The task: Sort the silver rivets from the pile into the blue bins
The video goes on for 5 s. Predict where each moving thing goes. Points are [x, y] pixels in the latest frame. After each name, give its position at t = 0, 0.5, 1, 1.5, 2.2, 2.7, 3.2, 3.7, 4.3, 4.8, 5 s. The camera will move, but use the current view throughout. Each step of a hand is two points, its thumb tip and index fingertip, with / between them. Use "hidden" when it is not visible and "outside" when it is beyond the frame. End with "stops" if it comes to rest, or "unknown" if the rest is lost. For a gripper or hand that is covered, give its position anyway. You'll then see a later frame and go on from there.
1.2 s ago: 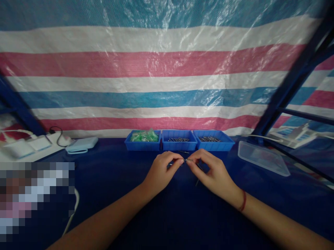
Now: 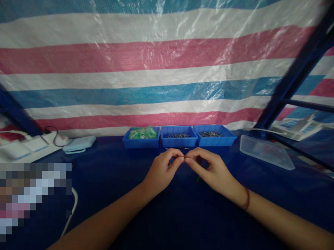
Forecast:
silver rivet: [185, 157] [185, 157] [185, 157] [199, 134] hidden hidden hidden hidden hidden hidden hidden
silver rivet: hidden hidden hidden hidden [165, 163] [179, 154] [186, 156] [186, 156] [182, 154] hidden hidden
left hand: [181, 158]/[183, 159] [185, 161]/[186, 161] [183, 159]/[184, 159] [178, 156]/[179, 145] [170, 165]/[169, 165] [178, 156]/[179, 158] [182, 157]/[184, 161] [186, 160]/[187, 159] [181, 157]/[178, 153] [179, 161]/[179, 159] [179, 165]/[179, 166]
right hand: [187, 160]/[185, 161] [189, 160]/[186, 161] [190, 159]/[186, 161] [203, 139]/[201, 143] [198, 147]/[197, 152] [188, 162]/[185, 161] [189, 156]/[187, 156] [189, 158]/[186, 158] [187, 159]/[184, 163] [212, 132]/[209, 143] [200, 142]/[199, 152]

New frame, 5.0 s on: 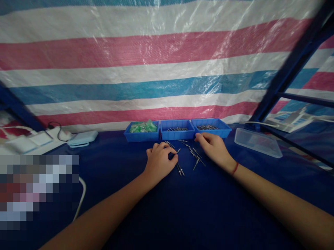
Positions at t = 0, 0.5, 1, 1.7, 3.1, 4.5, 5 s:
silver rivet: [177, 152] [181, 153] [183, 150] [183, 147] hidden hidden hidden
silver rivet: [181, 170] [181, 170] [181, 170] [181, 170] [179, 164] [180, 149] [183, 146]
left hand: [177, 155]/[177, 156] [177, 150]/[178, 152] [181, 151]/[181, 150] [178, 148]/[179, 146] [182, 165]/[181, 164] [178, 149]/[179, 148] [178, 148]/[179, 147]
right hand: [196, 134]/[196, 143] [185, 154]/[182, 156] [183, 154]/[182, 158] [186, 150]/[185, 151] [196, 138]/[194, 135] [183, 152]/[181, 155] [186, 148]/[185, 148]

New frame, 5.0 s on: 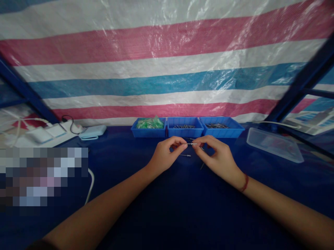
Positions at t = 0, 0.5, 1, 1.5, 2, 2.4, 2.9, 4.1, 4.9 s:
silver rivet: [192, 144] [212, 126] hidden hidden hidden hidden hidden hidden hidden
silver rivet: [186, 156] [186, 156] [187, 155] [189, 150] [189, 149] [190, 149] [191, 146] hidden hidden
silver rivet: hidden hidden hidden hidden hidden hidden hidden [192, 154] [190, 147]
left hand: [186, 146]/[187, 145] [188, 150]/[189, 143] [186, 154]/[188, 153] [187, 151]/[188, 149] [188, 149]/[187, 149] [186, 148]/[186, 147] [187, 148]/[187, 148] [190, 159]/[189, 158] [189, 149]/[190, 149]
right hand: [195, 146]/[193, 146] [215, 127]/[213, 127] [212, 130]/[209, 127] [189, 154]/[188, 155] [189, 154]/[185, 156] [191, 152]/[188, 154] [195, 149]/[192, 151] [198, 144]/[195, 146] [191, 150]/[191, 153]

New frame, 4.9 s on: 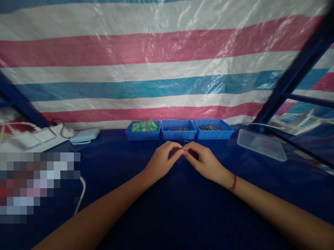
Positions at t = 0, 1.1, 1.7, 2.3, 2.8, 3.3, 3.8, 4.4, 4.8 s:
silver rivet: [183, 149] [185, 147] [216, 120] hidden hidden hidden hidden hidden hidden
silver rivet: hidden hidden hidden [158, 159] [181, 150] [181, 149] [182, 149] [183, 146] [196, 134]
left hand: [182, 151]/[183, 151] [178, 149]/[180, 149] [181, 153]/[183, 142] [157, 163]/[159, 161] [181, 152]/[183, 154] [180, 149]/[180, 148] [181, 149]/[181, 150] [180, 148]/[181, 149] [178, 147]/[180, 142]
right hand: [184, 152]/[184, 156] [188, 149]/[187, 150] [215, 123]/[213, 124] [203, 134]/[202, 128] [183, 153]/[180, 155] [182, 154]/[181, 160] [182, 154]/[179, 158] [187, 148]/[185, 146] [198, 135]/[195, 134]

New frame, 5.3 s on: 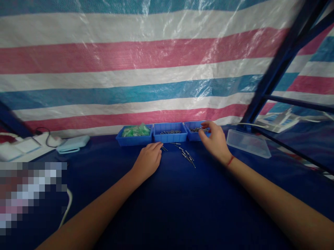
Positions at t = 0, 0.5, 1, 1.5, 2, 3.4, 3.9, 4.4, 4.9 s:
silver rivet: [164, 148] [169, 153] [169, 148] [171, 153] [173, 152] hidden hidden hidden hidden
left hand: [161, 151]/[164, 145] [163, 153]/[164, 155] [166, 149]/[170, 149] [170, 150]/[173, 152] [170, 152]/[173, 150] [165, 152]/[166, 153] [172, 154]/[173, 152] stops
right hand: [201, 131]/[200, 126] [180, 152]/[175, 147] [178, 154]/[174, 149] [171, 157]/[169, 158] [171, 159]/[170, 161] [194, 135]/[193, 133] [175, 152]/[173, 153] stops

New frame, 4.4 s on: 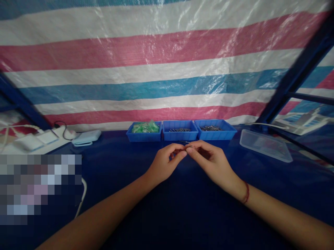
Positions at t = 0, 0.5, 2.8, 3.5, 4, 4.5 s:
left hand: [185, 153]/[186, 152] [185, 153]/[186, 151] [225, 196]/[232, 205] [188, 152]/[188, 146] [184, 147]/[187, 150] [186, 147]/[190, 155]
right hand: [188, 151]/[185, 149] [188, 151]/[187, 149] [199, 147]/[199, 149] [191, 151]/[188, 152] [186, 152]/[187, 148] [189, 147]/[187, 145]

